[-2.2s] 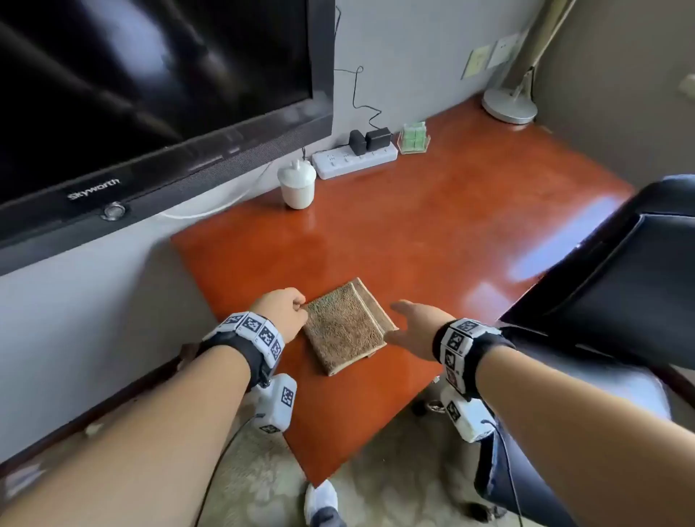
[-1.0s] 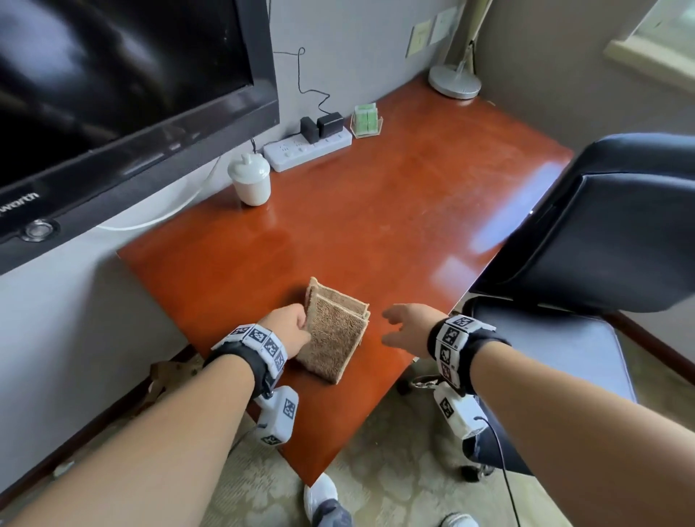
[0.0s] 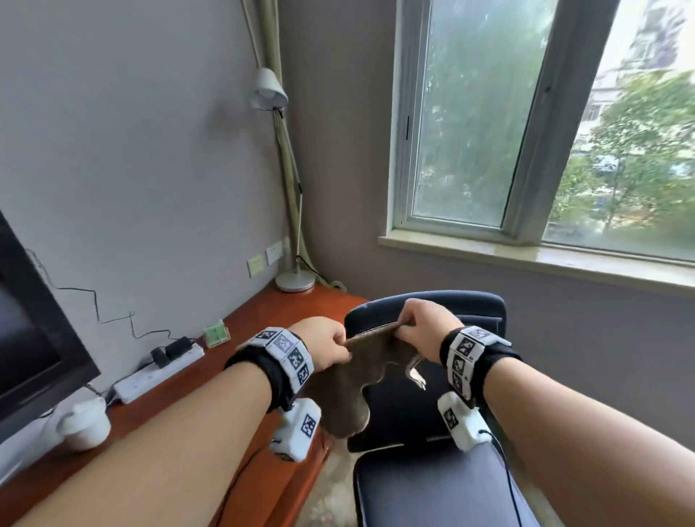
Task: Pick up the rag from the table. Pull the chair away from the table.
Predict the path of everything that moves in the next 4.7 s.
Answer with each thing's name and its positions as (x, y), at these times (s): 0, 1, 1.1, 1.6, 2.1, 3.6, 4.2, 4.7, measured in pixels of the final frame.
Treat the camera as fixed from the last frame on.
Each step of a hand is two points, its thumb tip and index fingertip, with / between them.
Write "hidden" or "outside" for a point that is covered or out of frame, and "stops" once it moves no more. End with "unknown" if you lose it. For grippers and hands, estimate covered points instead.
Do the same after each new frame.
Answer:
brown rag: (358, 375) (414, 360) (411, 360) (412, 363) (425, 399) outside outside outside
black leather office chair: (429, 424) (429, 424) (429, 424) (428, 423) (410, 422) outside outside outside
left hand: (350, 355)/(336, 355) (338, 286)/(342, 306) (340, 284)/(346, 307) (339, 292)/(355, 320) (315, 318)/(323, 351) outside outside outside
right hand: (397, 329)/(399, 329) (437, 344)/(433, 349) (434, 346)/(432, 353) (433, 349)/(433, 355) (441, 373)/(439, 375) outside outside outside

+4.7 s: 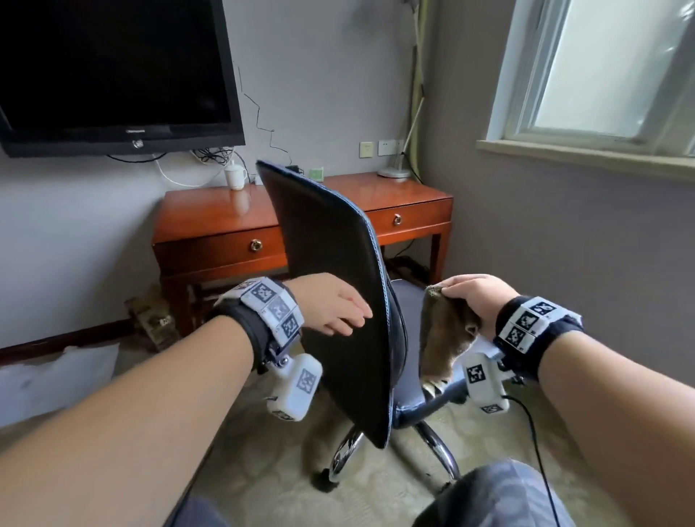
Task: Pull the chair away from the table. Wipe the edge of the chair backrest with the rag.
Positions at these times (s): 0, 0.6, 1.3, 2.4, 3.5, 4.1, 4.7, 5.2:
brown rag: (445, 335) (446, 373) (451, 348) (453, 362) (464, 364) (462, 373) (449, 342) (476, 305)
black leather office chair: (364, 331) (384, 298) stops
left hand: (354, 313)/(368, 315) (448, 347)/(436, 347) (430, 294)/(439, 291) (422, 325)/(427, 320) (446, 336)/(438, 332) (422, 344)/(440, 327) (425, 303)/(442, 300) (438, 263)/(464, 270)
right hand: (442, 295)/(431, 293) (472, 324)/(456, 324) (492, 308)/(459, 308) (455, 360)/(458, 340) (442, 311)/(452, 322) (453, 330)/(462, 322) (458, 310)/(457, 303) (448, 291)/(461, 244)

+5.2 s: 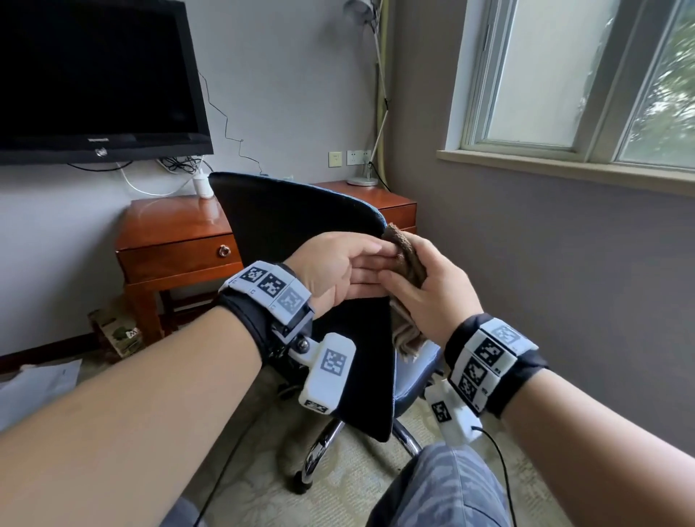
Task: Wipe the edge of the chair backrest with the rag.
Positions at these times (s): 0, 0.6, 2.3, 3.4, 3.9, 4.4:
brown rag: (406, 285) (410, 240) (347, 228) (352, 244) stops
black leather office chair: (342, 310) (349, 290) (333, 281) (329, 281) stops
left hand: (373, 249)/(396, 255) (305, 236)/(285, 228) (304, 195)/(317, 219) (320, 221)/(292, 205) (329, 245)/(299, 206) (328, 255)/(303, 216)
right hand: (382, 273)/(392, 232) (399, 207)/(396, 214) (342, 236)/(337, 211) (341, 226)/(345, 224) (341, 221)/(344, 217) (339, 217)/(341, 215)

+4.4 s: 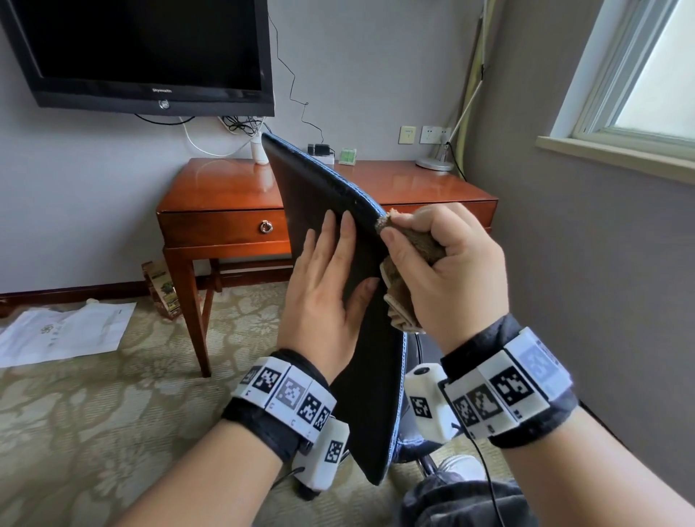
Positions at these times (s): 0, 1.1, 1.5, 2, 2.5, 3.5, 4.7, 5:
brown rag: (404, 269) (418, 289) (422, 317) (413, 343) (408, 343) (458, 347) (437, 263) (439, 264)
black leather office chair: (364, 321) (363, 319) (363, 313) (360, 317) (356, 304) (391, 280) stops
left hand: (369, 279)/(342, 218) (374, 302)/(373, 245) (371, 307)/(371, 249) (376, 324)/(377, 268) (372, 322)/(369, 266) (427, 292)/(378, 262) (403, 198)/(384, 191) (366, 188)/(397, 195)
right hand: (395, 232)/(398, 228) (410, 253)/(416, 251) (413, 281)/(413, 277) (406, 312)/(409, 310) (402, 309)/(404, 306) (455, 310)/(455, 308) (427, 226)/(433, 226) (430, 217)/(432, 220)

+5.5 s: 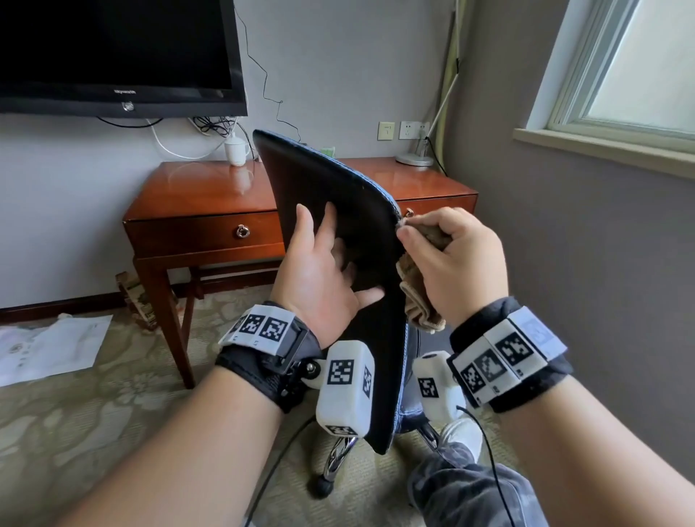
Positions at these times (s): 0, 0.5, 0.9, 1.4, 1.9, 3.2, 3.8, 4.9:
brown rag: (418, 274) (421, 293) (408, 240) (407, 249) (403, 255) (420, 351) (424, 371) (424, 383)
black leather office chair: (364, 283) (365, 287) (371, 299) (370, 299) (367, 301) (375, 287) (383, 300) (384, 304)
left hand: (323, 306)/(341, 257) (333, 219)/(367, 233) (328, 185)/(371, 206) (308, 181)/(360, 199) (315, 202)/(352, 215) (388, 328)/(367, 287) (396, 350)/(385, 312) (396, 365)/(396, 327)
right hand: (406, 225)/(405, 227) (406, 245)/(406, 246) (386, 182)/(385, 190) (384, 190)/(386, 205) (387, 197)/(390, 203) (413, 327)/(414, 324) (420, 345)/(423, 344) (420, 357)/(423, 357)

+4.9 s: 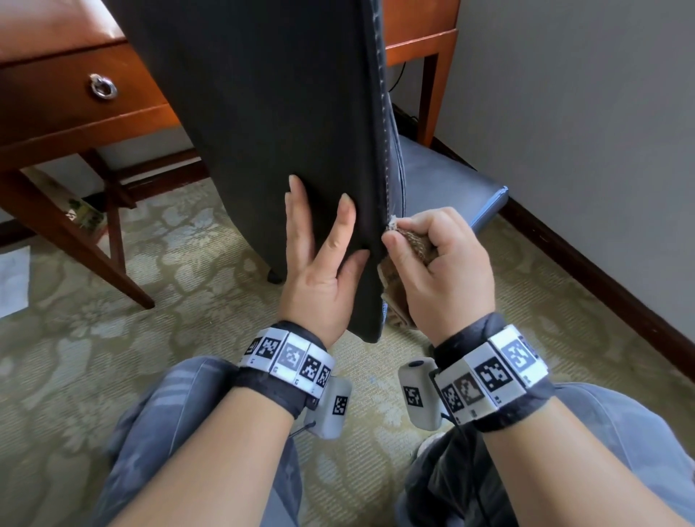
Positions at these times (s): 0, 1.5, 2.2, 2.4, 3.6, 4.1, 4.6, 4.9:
brown rag: (402, 269) (404, 293) (398, 299) (394, 305) (396, 326) (395, 324) (407, 325) (413, 318)
black leather office chair: (320, 152) (331, 164) (336, 173) (334, 173) (335, 173) (339, 173) (340, 178) (342, 186)
left hand: (358, 250)/(345, 189) (365, 258)/(346, 201) (355, 257)/(334, 205) (355, 257)/(333, 204) (360, 278)/(340, 224) (357, 275)/(338, 223) (356, 278)/(338, 226) (357, 281)/(337, 229)
right hand: (391, 233)/(396, 231) (391, 264)/(399, 259) (386, 266)/(392, 257) (380, 271)/(389, 264) (383, 291)/(391, 291) (380, 286)/(387, 287) (386, 294)/(394, 292) (394, 282)/(402, 284)

